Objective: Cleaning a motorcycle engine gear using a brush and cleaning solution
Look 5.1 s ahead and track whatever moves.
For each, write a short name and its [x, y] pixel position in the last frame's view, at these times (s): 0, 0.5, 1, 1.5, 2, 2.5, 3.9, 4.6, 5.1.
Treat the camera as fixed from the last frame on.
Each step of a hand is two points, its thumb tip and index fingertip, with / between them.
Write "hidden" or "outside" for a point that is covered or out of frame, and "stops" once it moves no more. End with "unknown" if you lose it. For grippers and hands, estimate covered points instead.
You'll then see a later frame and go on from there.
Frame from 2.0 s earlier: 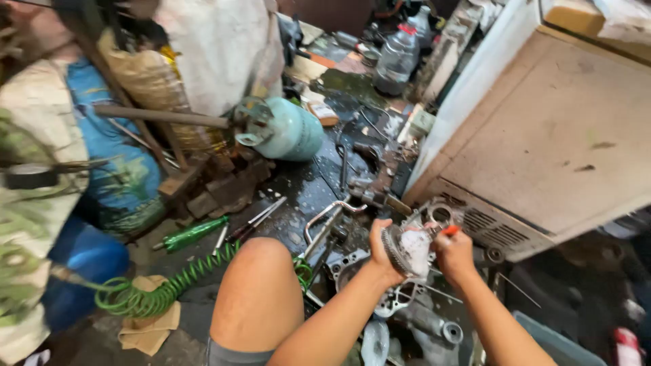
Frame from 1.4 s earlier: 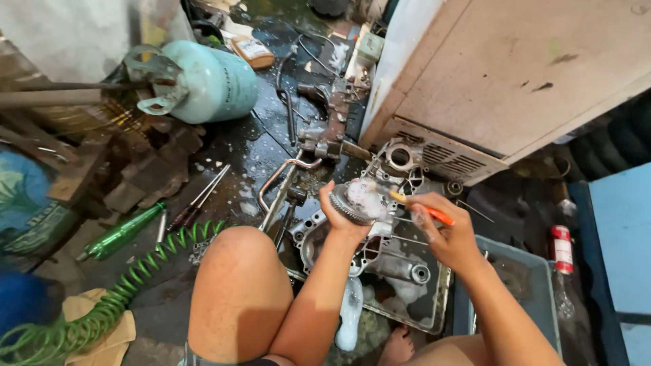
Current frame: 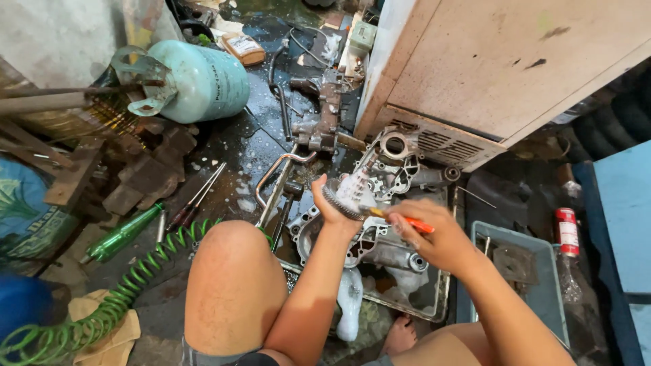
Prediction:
soapy metal gear with shaft: [349, 195] [354, 196] [352, 196] [353, 196] [355, 196] [353, 196] [367, 209] [368, 211] [358, 201]
orange-handled paintbrush: [397, 218] [408, 209] [411, 207] [412, 203] [417, 201] [415, 206] [408, 224] [389, 220] [384, 217]
left hand: [321, 176]/[340, 181] [323, 175]/[344, 181] [323, 175]/[346, 177] [322, 177]/[346, 178] [323, 176]/[346, 179] [322, 177]/[347, 178] [335, 192]/[353, 191] [341, 198]/[355, 192] [333, 190]/[344, 182]
right hand: [396, 221]/[384, 215] [404, 215]/[395, 202] [416, 206]/[402, 208] [414, 202]/[401, 200] [416, 198]/[403, 201] [422, 199]/[406, 204] [404, 229]/[400, 220] [390, 227]/[384, 219] [386, 224]/[376, 213]

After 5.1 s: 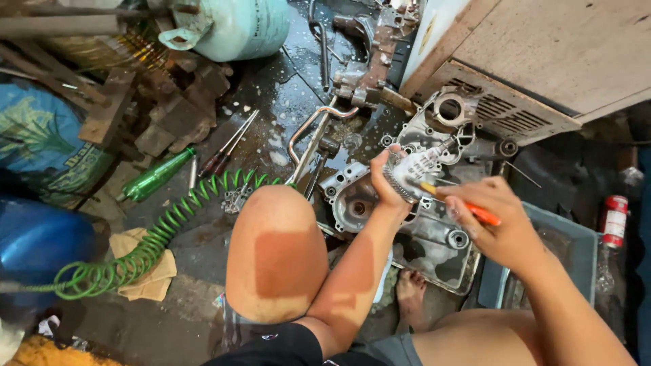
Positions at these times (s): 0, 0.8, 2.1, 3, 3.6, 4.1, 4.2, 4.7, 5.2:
soapy metal gear with shaft: [409, 173] [415, 179] [417, 184] [412, 179] [424, 184] [446, 209] [444, 206] [435, 198] [429, 186]
orange-handled paintbrush: [453, 201] [464, 209] [511, 184] [510, 204] [480, 209] [504, 172] [518, 175] [493, 213] [469, 227]
left hand: [381, 156]/[394, 148] [385, 160]/[403, 158] [388, 161]/[429, 152] [378, 162]/[416, 149] [396, 163]/[422, 154] [436, 169]/[472, 181] [429, 172]/[467, 183] [420, 167]/[444, 171] [401, 166]/[417, 170]
right hand: [454, 209]/[442, 195] [467, 210]/[454, 207] [528, 176]/[500, 177] [519, 199]/[497, 201] [484, 209]/[469, 204] [500, 162]/[494, 181] [520, 162]/[508, 177] [491, 214]/[485, 209] [459, 226]/[449, 220]

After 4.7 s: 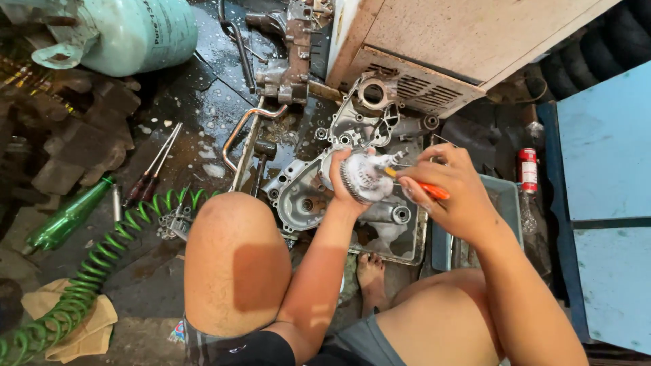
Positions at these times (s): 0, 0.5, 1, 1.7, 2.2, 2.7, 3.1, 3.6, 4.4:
soapy metal gear with shaft: [366, 177] [358, 167] [356, 167] [355, 166] [357, 165] [359, 170] [367, 180] [365, 180] [388, 190]
orange-handled paintbrush: [409, 181] [391, 199] [394, 191] [409, 172] [417, 173] [437, 154] [407, 155] [403, 156] [427, 162]
left hand: [346, 150]/[370, 150] [328, 153]/[345, 154] [326, 152]/[341, 155] [323, 152]/[346, 147] [318, 157]/[342, 149] [322, 153]/[346, 147] [337, 156]/[361, 151] [332, 157]/[364, 143] [360, 157]/[389, 158]
right hand: [407, 183]/[402, 179] [382, 199]/[374, 195] [390, 192]/[381, 191] [416, 175]/[409, 183] [420, 170]/[407, 178] [435, 138]/[419, 145] [390, 151]/[403, 165] [391, 155]/[406, 168] [414, 162]/[433, 177]

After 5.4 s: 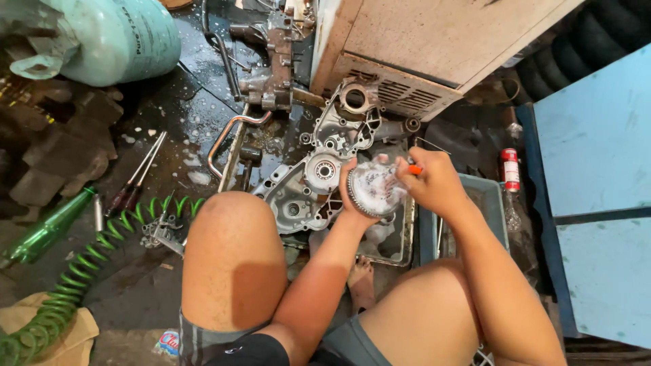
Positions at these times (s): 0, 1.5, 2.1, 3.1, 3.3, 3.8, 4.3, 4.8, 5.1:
soapy metal gear with shaft: [375, 188] [340, 170] [345, 174] [346, 176] [347, 176] [350, 175] [353, 174] [351, 177] [348, 177]
orange-handled paintbrush: [413, 170] [387, 174] [405, 165] [408, 169] [407, 168] [394, 181] [401, 177] [399, 177] [394, 190]
left hand: [352, 158]/[382, 154] [307, 156]/[324, 160] [313, 157]/[334, 155] [315, 158]/[338, 150] [315, 159]/[337, 151] [319, 158]/[334, 163] [323, 153]/[338, 164] [322, 157]/[336, 166] [318, 157]/[336, 164]
right hand: [398, 169]/[418, 175] [387, 178]/[382, 182] [401, 158]/[388, 169] [408, 159]/[396, 171] [405, 162]/[390, 167] [388, 184]/[382, 178] [395, 182]/[388, 173] [393, 182]/[384, 182] [391, 185]/[383, 202]

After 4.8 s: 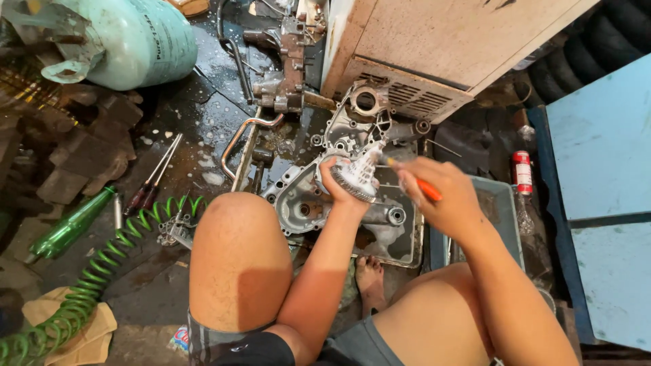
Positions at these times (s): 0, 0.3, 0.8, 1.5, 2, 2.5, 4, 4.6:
soapy metal gear with shaft: [358, 176] [355, 176] [356, 177] [357, 177] [354, 176] [353, 176] [399, 184] [398, 188]
orange-handled paintbrush: [406, 175] [401, 188] [408, 182] [397, 187] [403, 190] [419, 177] [426, 166] [436, 166]
left hand: [329, 156]/[343, 165] [326, 156]/[343, 163] [327, 159]/[345, 163] [329, 158]/[342, 166] [325, 159]/[341, 167] [325, 158]/[344, 158] [383, 157]/[397, 161] [375, 152]/[419, 169]
right hand: [400, 180]/[391, 181] [398, 183]/[390, 200] [406, 177]/[406, 201] [391, 187]/[384, 188] [400, 186]/[391, 199] [421, 172]/[407, 178] [419, 155]/[435, 171] [420, 157]/[437, 171]

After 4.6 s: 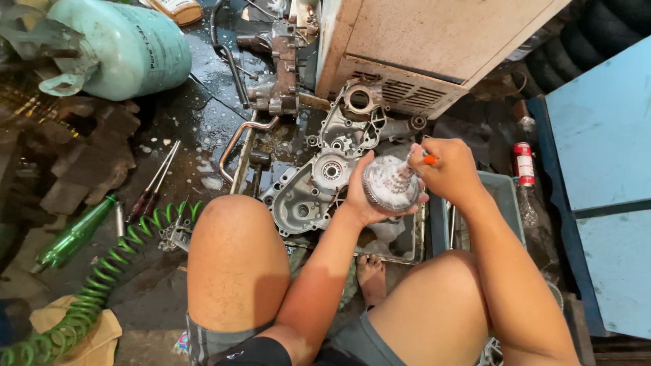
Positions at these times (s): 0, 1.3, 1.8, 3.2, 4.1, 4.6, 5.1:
soapy metal gear with shaft: [392, 183] [349, 176] stops
orange-handled paintbrush: [427, 160] [399, 169] [392, 172] [390, 182] [399, 163] [398, 173] [397, 179]
left hand: [368, 149]/[412, 164] [315, 154]/[335, 153] [321, 162]/[339, 156] [323, 162]/[343, 154] [323, 159]/[343, 154] [324, 162]/[344, 155] [322, 161]/[338, 158]
right hand: [411, 152]/[429, 165] [393, 171]/[385, 170] [382, 174]/[383, 172] [383, 175]/[391, 199] [397, 165]/[389, 174] [387, 170]/[384, 188] [388, 176]/[392, 196]

